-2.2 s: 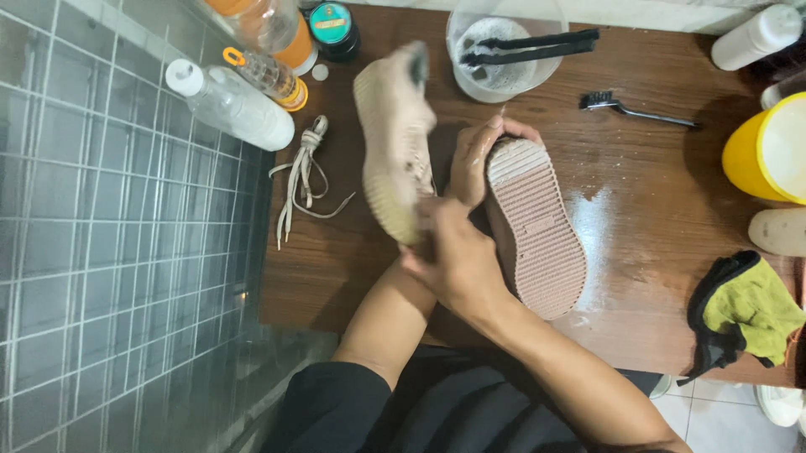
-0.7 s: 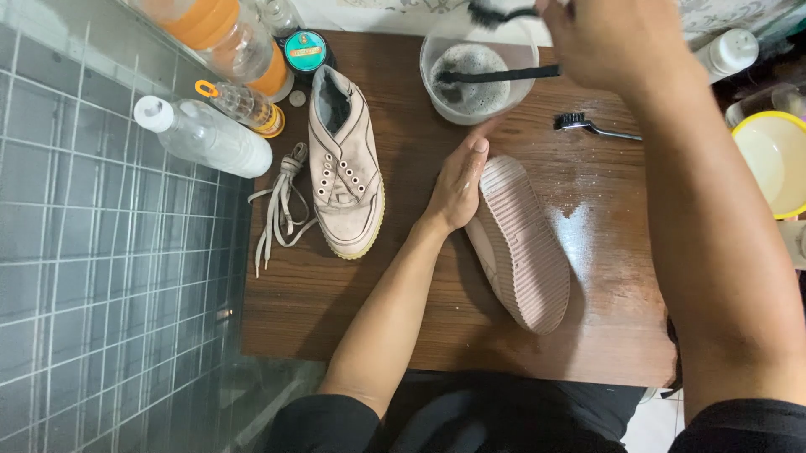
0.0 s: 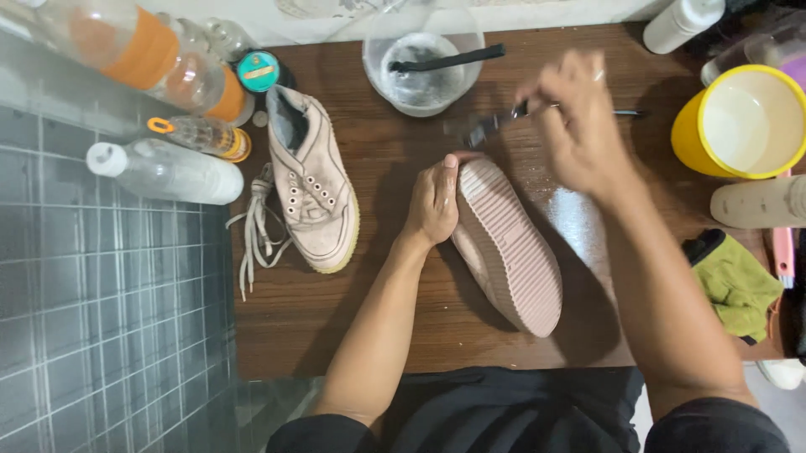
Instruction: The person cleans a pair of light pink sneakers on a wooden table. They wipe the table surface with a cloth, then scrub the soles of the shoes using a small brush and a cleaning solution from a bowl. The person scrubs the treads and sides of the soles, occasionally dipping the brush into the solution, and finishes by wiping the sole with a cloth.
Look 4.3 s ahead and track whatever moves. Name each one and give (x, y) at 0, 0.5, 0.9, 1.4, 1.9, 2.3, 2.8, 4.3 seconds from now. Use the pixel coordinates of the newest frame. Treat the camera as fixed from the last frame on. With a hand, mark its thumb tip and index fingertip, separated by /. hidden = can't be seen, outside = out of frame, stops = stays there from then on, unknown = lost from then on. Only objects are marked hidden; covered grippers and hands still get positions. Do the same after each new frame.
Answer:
light pink sneaker: (506, 245) (522, 261) stops
small black brush: (516, 113) (527, 147) (512, 153) (512, 149) (520, 153) (528, 157) (519, 166) (534, 173)
left hand: (450, 160)/(479, 167) (461, 169)/(492, 174) (462, 166)/(491, 176) (461, 171)/(490, 175) (462, 166)/(494, 171) (462, 168)/(495, 171) (458, 170)/(489, 173) (463, 168)/(498, 172)
right hand: (545, 100)/(529, 109) (495, 141)/(524, 154) (486, 144)/(518, 157) (483, 146)/(515, 156) (487, 147)/(519, 161) (494, 149)/(528, 165) (489, 158)/(522, 173) (500, 157)/(534, 178)

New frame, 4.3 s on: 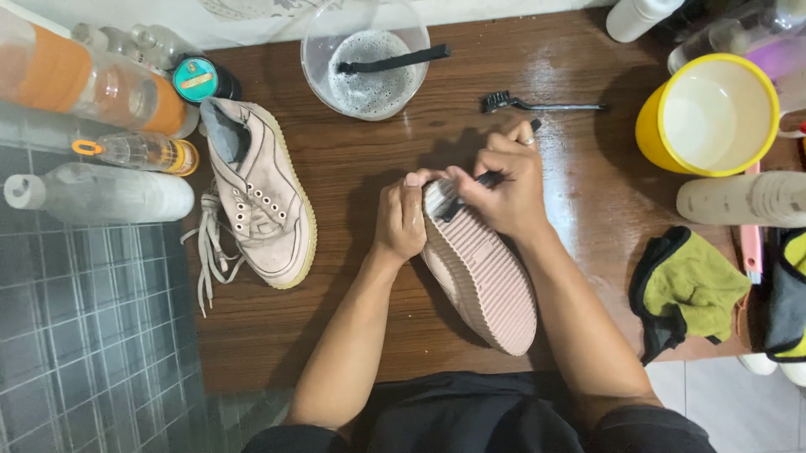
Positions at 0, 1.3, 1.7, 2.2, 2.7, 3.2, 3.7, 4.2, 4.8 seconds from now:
small black brush: (486, 180) (510, 157) (495, 165) (502, 152) (496, 148) (486, 149) (473, 152) (468, 152) (474, 147)
left hand: (413, 177)/(453, 178) (409, 178)/(453, 184) (411, 179)/(450, 182) (412, 180)/(452, 182) (413, 180)/(449, 179) (416, 177)/(451, 178) (415, 179)/(445, 181) (415, 175)/(444, 191) (417, 183)/(442, 195)
right hand: (451, 164)/(489, 183) (466, 155)/(498, 169) (463, 156)/(496, 172) (464, 152)/(496, 167) (453, 150)/(487, 162) (443, 152)/(480, 163) (438, 151)/(474, 158) (433, 154)/(469, 160) (429, 157)/(465, 168)

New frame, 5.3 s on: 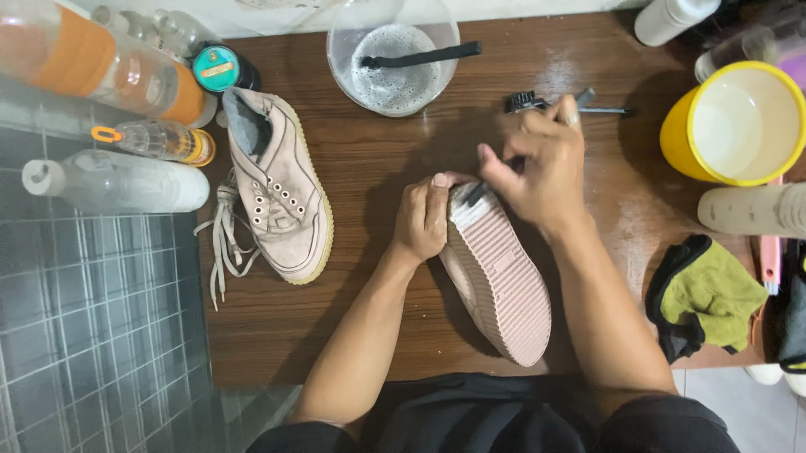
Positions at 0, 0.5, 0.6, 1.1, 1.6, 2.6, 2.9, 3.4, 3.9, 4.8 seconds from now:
small black brush: (520, 160) (523, 172) (514, 187) (541, 171) (509, 192) (517, 184) (511, 190) (547, 171) (536, 180) (517, 189)
right hand: (473, 156)/(504, 175) (482, 161)/(511, 180) (467, 179)/(499, 198) (499, 163)/(529, 184) (482, 168)/(506, 191) (487, 169)/(513, 191) (481, 173)/(507, 195) (505, 158)/(530, 183) (493, 174)/(521, 194) (488, 171)/(513, 193)

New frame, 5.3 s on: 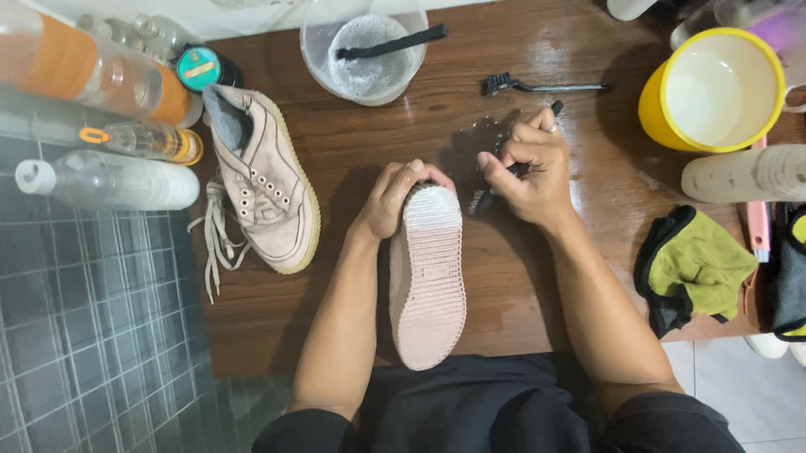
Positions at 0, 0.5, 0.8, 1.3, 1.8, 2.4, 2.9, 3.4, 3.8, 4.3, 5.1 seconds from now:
light pink sneaker: (427, 274) (398, 292) (375, 298) (374, 304) (375, 309) (382, 312) (383, 308) (384, 313) stops
small black brush: (514, 167) (488, 199) (474, 224) (481, 215) (479, 209) (491, 174) (488, 167) (471, 179) (447, 204) (437, 204) (445, 188)
left hand: (421, 163)/(456, 191) (427, 156)/(457, 191) (437, 184)/(451, 210) (443, 188)/(438, 228) (430, 198)/(429, 216) (448, 206)/(451, 220) (443, 206)/(445, 225) (442, 209)/(444, 225) (444, 210)/(448, 224) (445, 211)/(449, 218) (450, 206)/(459, 215)
right hand: (479, 156)/(510, 178) (481, 224)/(478, 197) (446, 268)/(441, 204) (443, 215)/(483, 221) (442, 205)/(476, 218) (451, 177)/(484, 193) (451, 171)/(483, 189) (431, 179)/(459, 199) (412, 191)/(446, 212) (398, 199)/(431, 215) (398, 199)/(433, 215)

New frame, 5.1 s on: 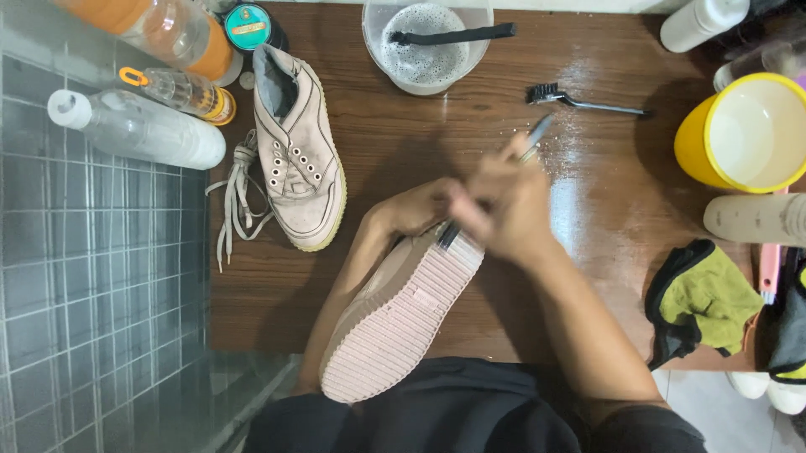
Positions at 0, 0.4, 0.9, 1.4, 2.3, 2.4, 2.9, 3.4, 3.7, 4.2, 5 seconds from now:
light pink sneaker: (399, 308) (390, 316) (403, 307) (389, 293) (385, 280) (386, 280) (404, 271) (445, 253) (468, 227) (485, 184) (521, 156)
small black brush: (491, 186) (464, 217) (511, 182) (624, 201) (560, 224) (571, 168) (473, 39) (519, 4) (555, 91) (593, 217) (599, 174)
left hand: (482, 206)/(487, 217) (476, 204)/(482, 203) (474, 203)/(479, 213) (465, 190)/(468, 220) (433, 158)/(453, 187) (429, 151)/(450, 182) (429, 140)/(448, 174) (411, 126)/(433, 150) (378, 132)/(410, 136) (354, 157)/(387, 139) (489, 206)/(460, 146)
right hand: (443, 190)/(473, 211) (425, 215)/(455, 233) (462, 177)/(487, 205) (594, 213)/(621, 210) (520, 214)/(529, 197) (526, 170)/(539, 149) (475, 61)/(458, 56) (501, 55)/(463, 36) (562, 99)/(548, 75) (588, 222)/(589, 195) (597, 175)/(587, 165)

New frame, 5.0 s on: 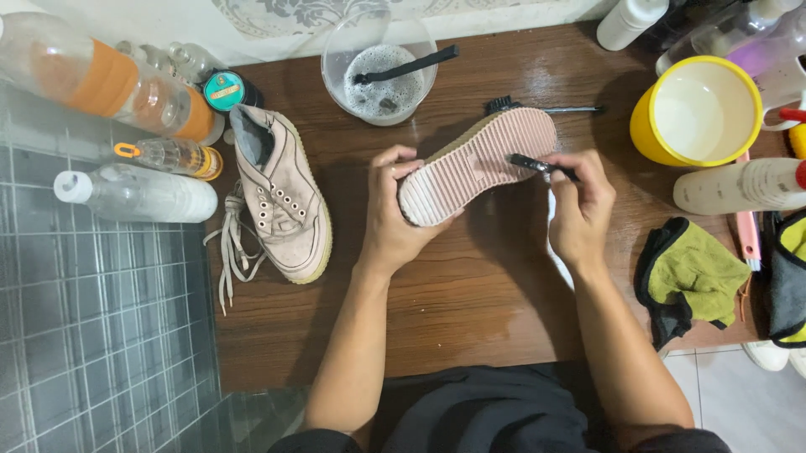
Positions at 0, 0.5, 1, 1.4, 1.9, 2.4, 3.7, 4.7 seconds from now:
light pink sneaker: (476, 165) (494, 161) (488, 167) (486, 169) (485, 172) (489, 173) (479, 180) (471, 181)
small black brush: (554, 170) (523, 192) (563, 159) (551, 168) (540, 183) (543, 178) (550, 128) (531, 133)
left hand: (458, 214)/(419, 164) (474, 226)/(447, 172) (471, 232)/(441, 181) (469, 233)/(438, 181) (469, 233)/(438, 184) (472, 231)/(445, 189) (469, 230)/(442, 192) (467, 232)/(438, 196)
right hand: (553, 171)/(542, 163) (484, 177)/(507, 197) (517, 152)/(534, 180) (522, 152)/(537, 184) (502, 176)/(516, 205) (513, 165)/(526, 196) (509, 129)/(518, 149) (482, 150)/(491, 169)

